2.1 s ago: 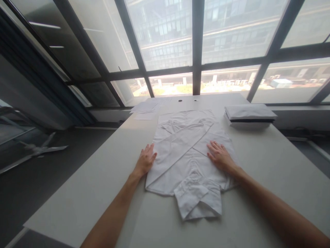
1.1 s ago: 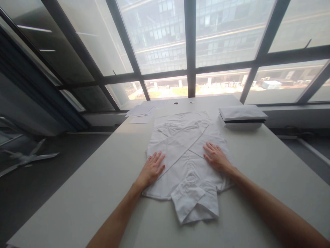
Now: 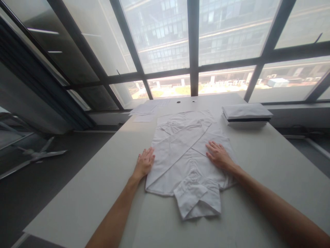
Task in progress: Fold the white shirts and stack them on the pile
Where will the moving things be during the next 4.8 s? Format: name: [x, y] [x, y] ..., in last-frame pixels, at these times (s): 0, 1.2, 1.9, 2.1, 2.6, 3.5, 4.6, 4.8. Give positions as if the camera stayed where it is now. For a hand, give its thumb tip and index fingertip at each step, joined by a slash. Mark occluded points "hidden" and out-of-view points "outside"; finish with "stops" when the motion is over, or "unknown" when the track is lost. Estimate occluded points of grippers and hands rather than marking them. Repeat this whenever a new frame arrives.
left hand: [153, 155]/[154, 148] [178, 211]/[186, 187] [178, 190]/[183, 187] [177, 185]/[180, 186] [176, 179]/[176, 167] [191, 183]/[193, 167] stops

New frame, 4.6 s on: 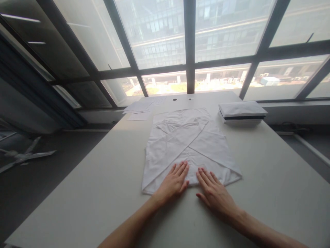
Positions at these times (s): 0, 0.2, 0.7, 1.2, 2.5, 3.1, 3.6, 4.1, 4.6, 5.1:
white shirt: [187, 145] [187, 145] [187, 145] [187, 145] [188, 148] [194, 154] [196, 156] [197, 156] [196, 158] [199, 160]
left hand: [188, 181]/[190, 167] [188, 181]/[190, 166] [187, 181]/[191, 166] [189, 182]/[191, 166] [156, 155]/[159, 152] [168, 180]/[171, 172] [161, 154]/[164, 148] [157, 157]/[160, 149] [156, 176]/[158, 164] [146, 164]/[148, 158]
right hand: [198, 192]/[195, 173] [198, 190]/[196, 173] [198, 191]/[195, 173] [199, 190]/[196, 173] [198, 191]/[196, 173] [224, 184]/[220, 176] [223, 184]/[223, 170] [222, 187]/[222, 171] [233, 181]/[228, 165] [234, 174]/[228, 160]

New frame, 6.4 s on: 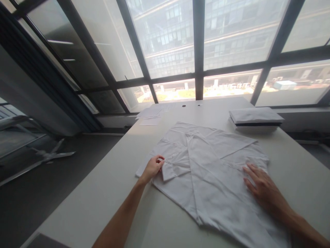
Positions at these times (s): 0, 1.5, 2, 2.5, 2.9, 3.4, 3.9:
left hand: [165, 161]/[165, 160] [166, 174]/[168, 168] [164, 178]/[166, 172] [164, 174]/[163, 178] [162, 178]/[164, 171] [161, 180]/[163, 172] [160, 183]/[162, 175]

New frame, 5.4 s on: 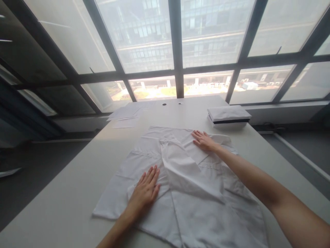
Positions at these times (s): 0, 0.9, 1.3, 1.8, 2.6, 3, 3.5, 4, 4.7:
left hand: [158, 185]/[160, 170] [158, 184]/[160, 170] [158, 184]/[160, 170] [158, 184]/[160, 170] [157, 166]/[159, 156] [166, 139]/[165, 138] [169, 133]/[168, 133] [169, 135]/[165, 135] [172, 137]/[174, 133]
right hand: [193, 141]/[192, 134] [199, 140]/[199, 134] [188, 139]/[189, 132] [212, 133]/[212, 129] [194, 158]/[191, 150] [196, 154]/[189, 148] [195, 156]/[189, 148] [195, 154]/[189, 147] [193, 157]/[189, 148]

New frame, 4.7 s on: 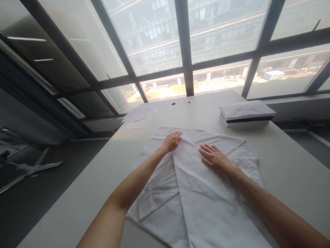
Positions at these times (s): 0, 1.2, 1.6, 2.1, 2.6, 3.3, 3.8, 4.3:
white shirt: [196, 172] [197, 181] [197, 181] [197, 181] [197, 181] [196, 179] stops
left hand: [181, 137]/[183, 132] [185, 143]/[185, 135] [186, 143]/[185, 136] [185, 143]/[185, 136] [157, 142]/[161, 135] [176, 133]/[174, 131] [178, 131]/[178, 127] [182, 135]/[184, 131]
right hand: [203, 159]/[198, 150] outside/[221, 243] outside outside/[182, 243] [243, 244]/[232, 217] [247, 237]/[240, 215] [247, 239]/[240, 215] [221, 246]/[216, 219]

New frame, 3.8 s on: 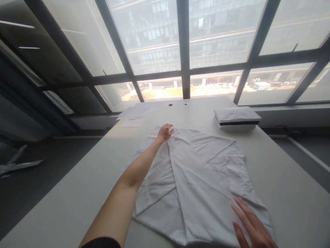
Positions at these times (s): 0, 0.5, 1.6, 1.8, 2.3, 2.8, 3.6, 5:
white shirt: [192, 174] [190, 173] [190, 173] [190, 173] [188, 173] [188, 171] [189, 156] [188, 155]
left hand: [174, 131]/[174, 127] [178, 135]/[181, 131] [137, 223]/[146, 200] [138, 231]/[146, 202] [103, 232]/[114, 224] [101, 206]/[108, 202] [134, 157]/[136, 156] [161, 172]/[159, 160]
right hand: [235, 226]/[229, 205] [212, 235]/[208, 210] [242, 205]/[232, 190] [246, 220]/[235, 204] [257, 221]/[249, 216] [257, 207]/[253, 203] [230, 159]/[231, 157] [210, 172]/[213, 159]

